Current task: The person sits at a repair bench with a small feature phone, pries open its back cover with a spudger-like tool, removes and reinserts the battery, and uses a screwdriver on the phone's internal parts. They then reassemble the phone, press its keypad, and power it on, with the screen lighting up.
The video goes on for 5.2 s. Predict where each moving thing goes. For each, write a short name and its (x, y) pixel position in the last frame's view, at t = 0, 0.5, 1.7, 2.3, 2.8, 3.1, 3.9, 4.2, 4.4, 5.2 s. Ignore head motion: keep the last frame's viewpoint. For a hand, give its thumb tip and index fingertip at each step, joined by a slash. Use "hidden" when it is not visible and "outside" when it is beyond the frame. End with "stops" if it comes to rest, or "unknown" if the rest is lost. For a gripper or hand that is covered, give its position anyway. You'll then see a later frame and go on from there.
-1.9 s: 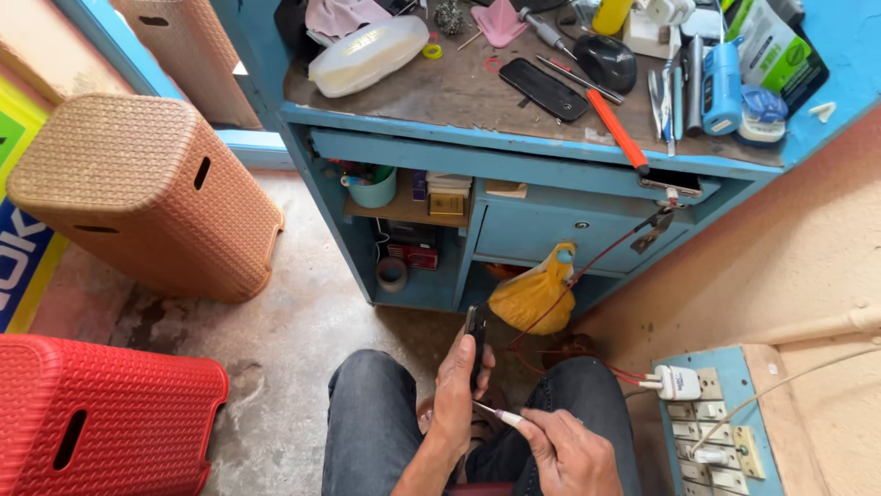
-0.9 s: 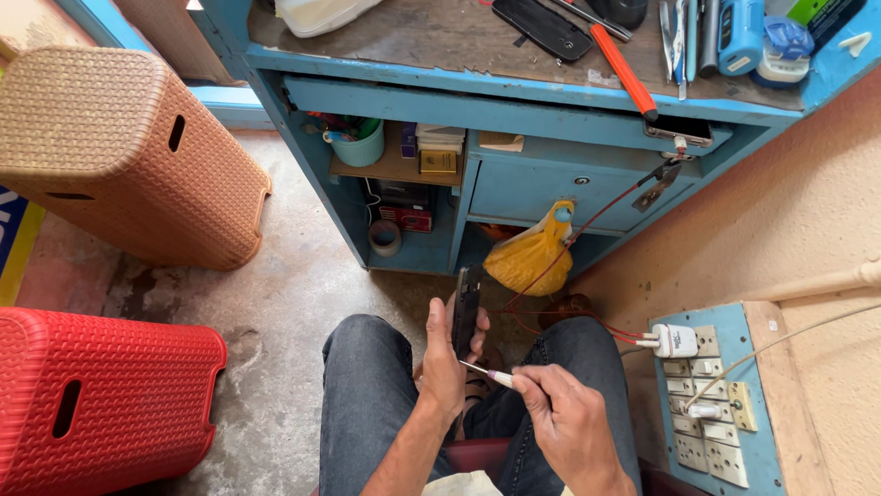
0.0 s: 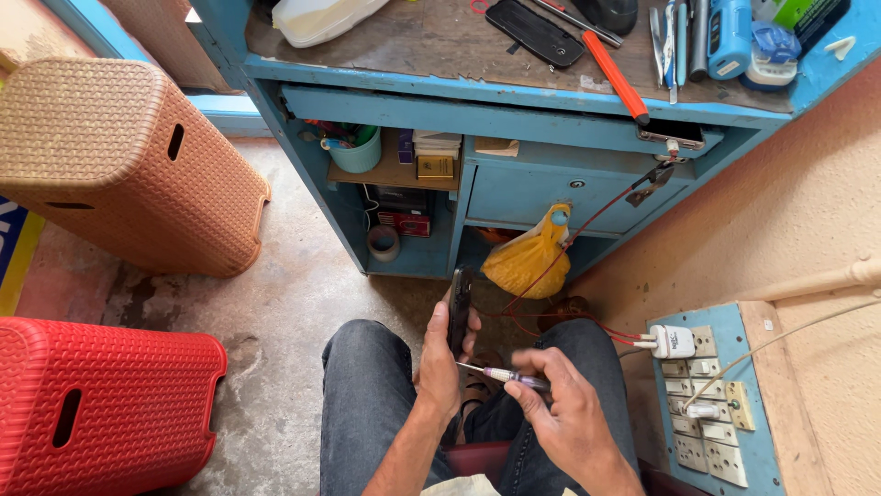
small keypad feature phone: (458, 316) (458, 310) (509, 328) (498, 320) (504, 323) (502, 323) (502, 318) (499, 316) (499, 317) (504, 325)
small screwdriver with white and purple handle: (502, 375) (540, 357) (547, 338) (534, 340) (539, 340) (538, 340) (534, 339) (549, 334) (548, 342) (538, 348)
left hand: (439, 306)/(474, 321) (446, 302)/(469, 282) (501, 330)/(501, 311) (488, 323)/(489, 305) (491, 331)/(493, 306) (492, 333)/(492, 305) (492, 330)/(491, 301) (490, 328)/(491, 300) (490, 327)/(490, 299) (492, 335)/(495, 306)
right hand: (512, 382)/(517, 367) (558, 372)/(550, 361) (525, 342)/(516, 345) (514, 353)/(506, 344) (516, 350)/(511, 345) (514, 350)/(510, 344) (506, 360)/(504, 343) (540, 331)/(522, 340) (536, 333)/(523, 325) (518, 339)/(513, 337)

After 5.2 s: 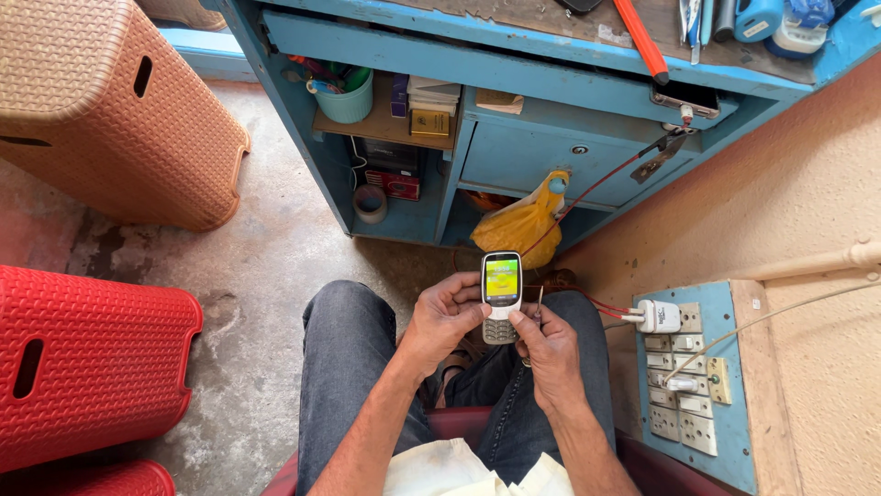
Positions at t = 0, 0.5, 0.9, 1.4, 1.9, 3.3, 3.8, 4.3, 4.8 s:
small keypad feature phone: (501, 299) (501, 295) (508, 295) (514, 301) (513, 301) (515, 304) (520, 308) (517, 304) (505, 295)
left hand: (488, 309)/(492, 278) (487, 307)/(490, 276) (493, 307)/(496, 276) (499, 312)/(504, 280) (499, 311)/(502, 278) (502, 315)/(504, 281) (506, 318)/(508, 284) (504, 317)/(505, 282) (493, 309)/(493, 275)
right hand: (515, 315)/(509, 312) (505, 324)/(506, 311) (514, 325)/(512, 310) (517, 315)/(516, 313) (520, 315)/(518, 314) (520, 321)/(516, 318) (526, 326)/(522, 320) (535, 322)/(526, 322) (525, 333)/(515, 325)

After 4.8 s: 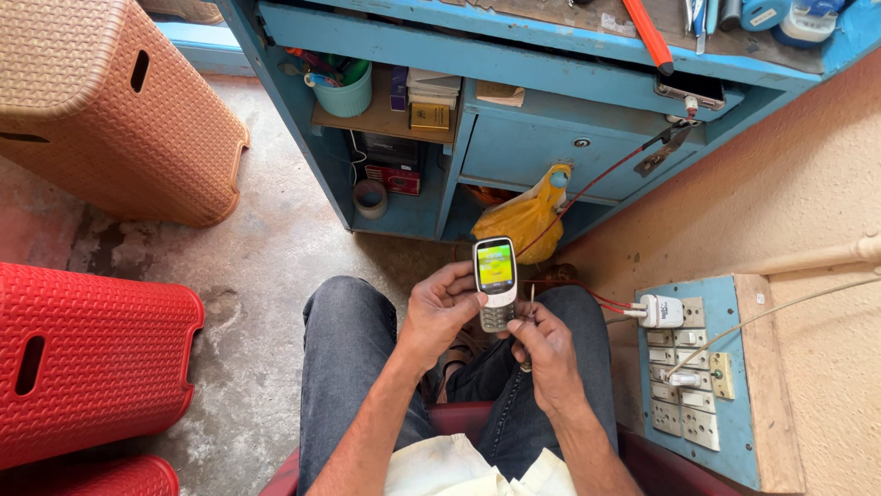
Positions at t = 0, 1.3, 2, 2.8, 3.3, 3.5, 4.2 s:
small keypad feature phone: (496, 284) (492, 292) (505, 302) stops
left hand: (483, 297)/(484, 264) (479, 306)/(479, 272) (491, 315)/(494, 281) stops
right hand: (515, 321)/(506, 314) (507, 330)/(500, 325) (521, 318)/(512, 321) (500, 330)/(507, 320) (510, 331)/(508, 324) (513, 330)/(510, 324) (499, 334)/(504, 315)

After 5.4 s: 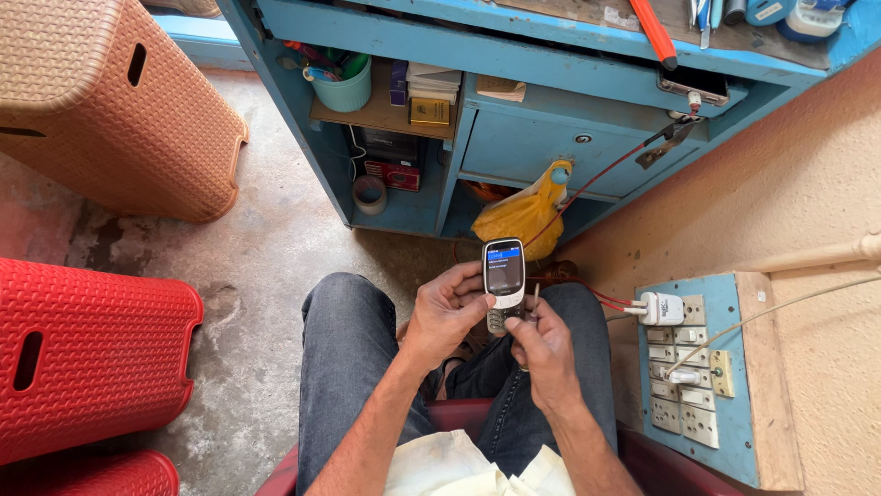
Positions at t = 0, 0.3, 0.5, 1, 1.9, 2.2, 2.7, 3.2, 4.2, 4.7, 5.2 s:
small keypad feature phone: (504, 287) (506, 289) (504, 287) (505, 285) (507, 286) (504, 286) (504, 287) (504, 287) (514, 300) (520, 297) (490, 292)
small screwdriver with white and purple handle: (531, 320) (529, 324) (529, 324) (540, 328) (532, 330) (536, 328) (537, 329) (536, 331) (548, 327) (555, 321) (532, 342)
left hand: (491, 298)/(490, 263) (491, 301)/(492, 266) (490, 300)/(491, 265) (491, 299)/(492, 263) (493, 300)/(493, 265) (491, 299)/(491, 264) (492, 300)/(491, 265) (493, 301)/(491, 267) (500, 313)/(503, 279) (507, 307)/(510, 274) (497, 294)/(496, 265)
right hand: (512, 320)/(506, 302) (497, 323)/(502, 302) (504, 324)/(502, 305) (526, 320)/(508, 307) (505, 331)/(505, 306) (509, 328)/(505, 308) (511, 331)/(506, 311) (512, 331)/(506, 311) (530, 319)/(525, 319) (536, 313)/(529, 314) (504, 332)/(505, 319)

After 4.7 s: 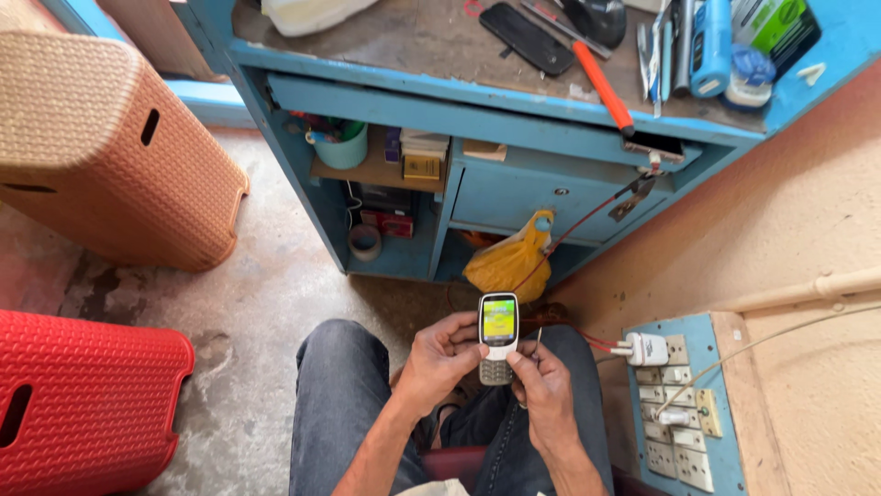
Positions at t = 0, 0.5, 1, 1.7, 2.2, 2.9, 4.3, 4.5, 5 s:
small keypad feature phone: (497, 339) (466, 334) (434, 336) (438, 329) (433, 332) (414, 306) (418, 312) (428, 332) (460, 371)
small screwdriver with white and purple handle: (533, 362) (509, 383) (524, 378) (508, 349) (567, 254) (505, 48) (516, 58) (493, 238) (504, 344)
left hand: (484, 349)/(487, 316) (471, 336)/(472, 308) (422, 312)/(447, 302) (396, 297)/(456, 290) (415, 300)/(456, 286) (400, 275)/(439, 265) (402, 277)/(434, 257) (421, 300)/(438, 261) (472, 355)/(484, 298)
right hand: (514, 354)/(508, 356) (481, 374)/(482, 361) (496, 368)/(495, 356) (505, 369)/(510, 344) (561, 269)/(561, 249) (484, 60)/(500, 56) (492, 84)/(493, 87) (466, 247)/(464, 251) (475, 332)/(477, 323)

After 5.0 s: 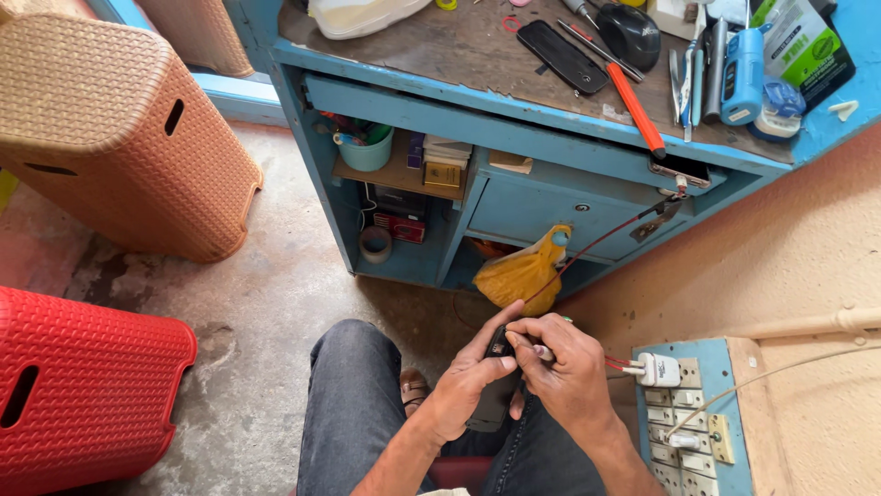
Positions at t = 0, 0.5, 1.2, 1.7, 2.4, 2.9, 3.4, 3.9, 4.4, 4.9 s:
small screwdriver with white and purple handle: (544, 353) (541, 357) (564, 347) (564, 347) (559, 354) (562, 349) (560, 354) (570, 326) (543, 354) (543, 354)
left hand: (510, 362)/(521, 304) (508, 362)/(521, 305) (516, 374)/(529, 319) (515, 380)/(531, 323) (512, 374)/(530, 322) (512, 372)/(530, 321) (510, 370)/(524, 319) (505, 363)/(521, 314) (495, 352)/(513, 301) (499, 357)/(511, 300)
right hand: (514, 339)/(515, 329) (510, 343)/(511, 329) (525, 354)/(521, 335) (529, 355)/(524, 350) (522, 355)/(519, 342) (524, 352)/(522, 345) (523, 354)/(519, 339) (548, 344)/(553, 310) (543, 364)/(550, 344) (544, 362)/(549, 344)

